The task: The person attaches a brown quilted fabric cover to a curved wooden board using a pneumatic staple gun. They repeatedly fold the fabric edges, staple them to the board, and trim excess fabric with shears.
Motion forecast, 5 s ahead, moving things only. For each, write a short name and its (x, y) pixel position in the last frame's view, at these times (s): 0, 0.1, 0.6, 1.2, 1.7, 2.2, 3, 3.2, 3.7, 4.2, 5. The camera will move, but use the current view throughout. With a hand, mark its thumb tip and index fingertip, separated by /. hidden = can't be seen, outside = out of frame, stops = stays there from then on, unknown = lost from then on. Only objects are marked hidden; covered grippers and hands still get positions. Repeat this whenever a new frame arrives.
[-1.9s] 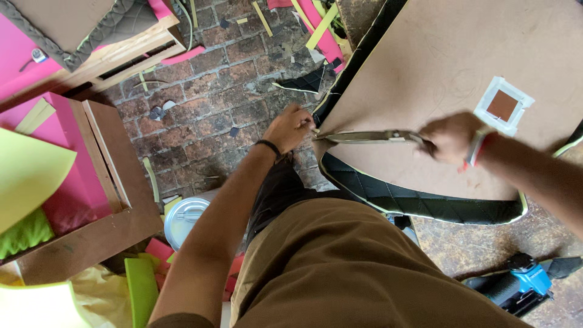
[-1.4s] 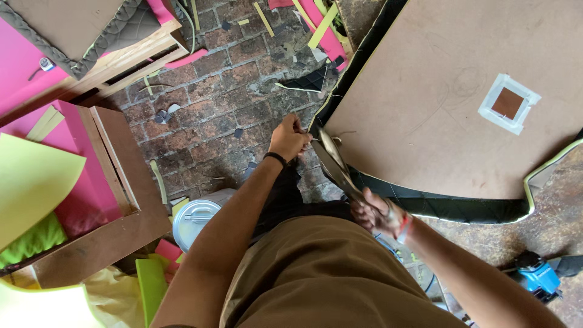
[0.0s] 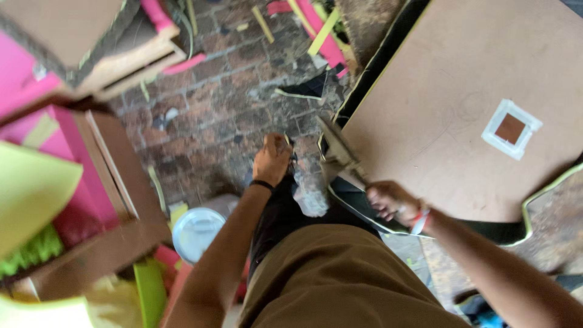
large metal shears: (351, 166) (390, 162) (385, 151) (374, 152) (373, 153) (377, 154) (370, 163) (369, 167) (346, 216) (325, 205) (319, 209)
curved board with quilted cover and taped square: (469, 118) (469, 118) (455, 109) (440, 108) (440, 106) (442, 108) (447, 105) (448, 104) (457, 115) (455, 137) (463, 139)
left hand: (293, 151)/(284, 141) (307, 159)/(297, 149) (321, 164)/(319, 159) (313, 169)/(312, 161) (311, 169)/(311, 161) (311, 166)/(308, 163) (306, 169)/(303, 167) (302, 160)/(294, 151) (305, 160)/(303, 173) (310, 169)/(309, 177) (310, 171)/(303, 182)
right hand: (371, 193)/(380, 202) (415, 179)/(425, 189) (416, 142)/(433, 148) (397, 152)/(418, 150) (397, 159)/(417, 151) (399, 160)/(417, 155) (390, 174)/(409, 168) (394, 173)/(415, 176) (377, 234)/(370, 249) (338, 230)/(328, 238) (331, 241)/(319, 246)

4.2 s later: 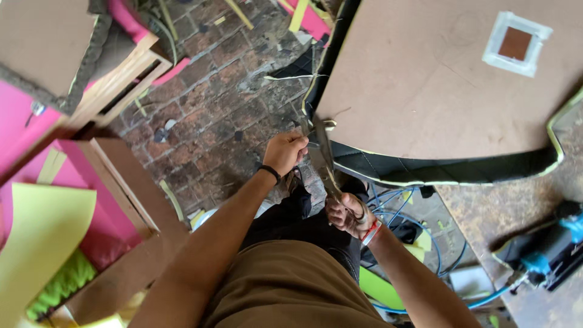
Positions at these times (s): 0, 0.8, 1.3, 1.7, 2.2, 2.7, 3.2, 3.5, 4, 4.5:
large metal shears: (328, 173) (324, 178) (323, 179) (327, 183) (421, 201) (520, 236) (547, 219) (569, 219) (555, 218) (526, 195)
curved board with quilted cover and taped square: (455, 59) (464, 59) (464, 56) (465, 50) (467, 41) (467, 41) (446, 38) (445, 36) (438, 39) (433, 55)
left hand: (306, 138)/(306, 148) (305, 140)/(301, 154) (304, 139)/(298, 153) (289, 138)/(286, 152) (299, 122)/(291, 104) (468, 167)/(461, 169) (497, 153)/(483, 159) (484, 153)/(473, 159) (480, 154)/(468, 159) (443, 174)/(426, 178)
right hand: (346, 195)/(339, 207) (340, 207)/(330, 217) (331, 203)/(331, 218) (335, 204)/(343, 218) (402, 218)/(388, 236) (456, 250)/(431, 257) (456, 227)/(434, 233) (467, 230)/(441, 232) (459, 231)/(450, 250) (474, 226)/(441, 233)

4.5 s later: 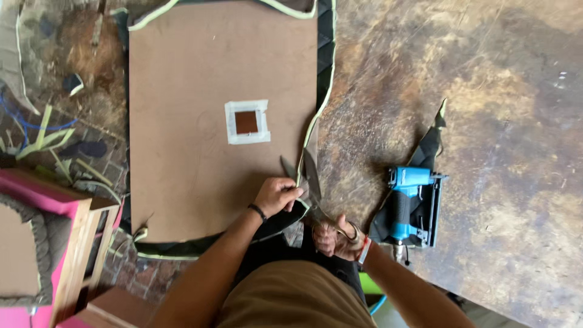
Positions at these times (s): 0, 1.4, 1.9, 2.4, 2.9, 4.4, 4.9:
large metal shears: (312, 200) (390, 95) stops
curved board with quilted cover and taped square: (223, 123) (220, 119) (227, 117) (242, 125) (143, 13) (185, 31) outside
left hand: (302, 190)/(295, 200) (223, 191)/(215, 202) (122, 161)/(116, 166) (157, 136)/(159, 149) outside outside outside
right hand: (345, 218)/(331, 236) (344, 107)/(350, 98) (318, 140)/(331, 111) (317, 170)/(345, 162) (238, 156)/(252, 144) (574, 29)/(500, 24) outside

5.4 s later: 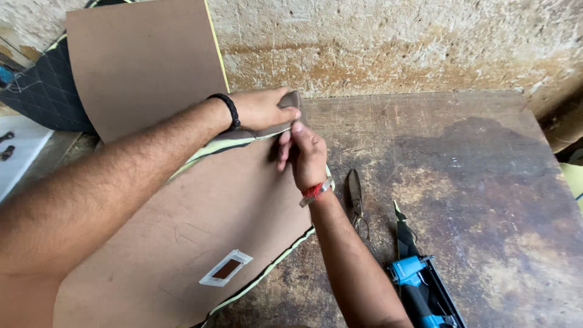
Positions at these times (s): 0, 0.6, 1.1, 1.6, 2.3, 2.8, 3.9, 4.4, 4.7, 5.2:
curved board with quilted cover and taped square: (205, 228) (216, 228) (210, 236) (217, 242) (213, 235) (217, 223) (161, 243) (136, 237) (175, 177) (172, 151)
blue pneumatic staple gun: (421, 292) (425, 289) (383, 209) (356, 172) (354, 215) (339, 288) (321, 278) stops
left hand: (298, 114)/(286, 94) (303, 118)/(292, 84) (312, 130)/(300, 96) (313, 139)/(302, 101) (288, 144)/(283, 93) (283, 139)/(272, 89) outside outside (120, 225)/(110, 204) (97, 219)/(92, 193)
right hand: (296, 130)/(285, 148) (407, 300)/(436, 278) (370, 228)/(376, 195) (349, 182)/(343, 161) (343, 229)/(349, 228) (334, 300)/(337, 281) (141, 217)/(73, 142) (184, 129)/(188, 112) (240, 70)/(238, 52) (114, 185)/(124, 221)

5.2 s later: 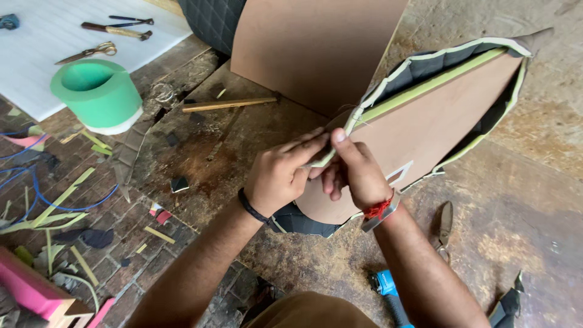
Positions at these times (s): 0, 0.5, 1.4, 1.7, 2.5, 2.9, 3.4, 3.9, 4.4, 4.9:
curved board with quilted cover and taped square: (410, 132) (400, 119) (414, 154) (415, 159) (424, 154) (422, 155) (410, 170) (416, 180) (420, 210) (389, 186)
blue pneumatic staple gun: (390, 293) (393, 293) (399, 293) (391, 259) (374, 256) (382, 255) (452, 275) outside outside outside
left hand: (308, 154)/(322, 133) (303, 143)/(312, 129) (324, 181)/(330, 137) (324, 185)/(333, 140) (326, 195)/(340, 149) (328, 201)/(335, 146) (350, 178)/(351, 125) (399, 157)/(403, 125) (390, 215)/(391, 160) (519, 72)/(520, 92)
right hand: (338, 134)/(319, 165) (320, 155)/(314, 175) (385, 301)/(405, 288) (377, 277)/(386, 260) (354, 265)/(362, 244) (361, 264)/(373, 233) (411, 279)/(416, 269) (550, 317)/(513, 270) (515, 287)/(504, 252) (511, 216)/(515, 189)

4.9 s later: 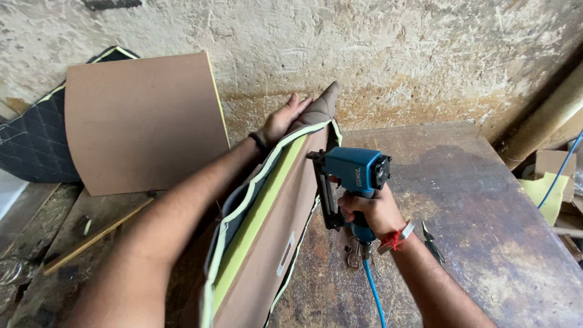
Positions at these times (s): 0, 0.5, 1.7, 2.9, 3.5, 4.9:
curved board with quilted cover and taped square: (269, 223) (255, 215) (249, 217) (241, 234) (247, 227) (230, 256)
blue pneumatic staple gun: (350, 182) (332, 168) (329, 164) (315, 162) (303, 217) (300, 281)
left hand: (292, 93)/(312, 101) (304, 129)/(300, 94) (253, 113)/(278, 119) (278, 181)/(266, 117) (262, 187)/(256, 141) (159, 237)/(145, 244)
right hand: (343, 203)/(336, 179) (331, 187)/(324, 165) (328, 187)/(317, 159) (319, 186)/(312, 172) (305, 232)/(300, 209) (296, 300)/(289, 285)

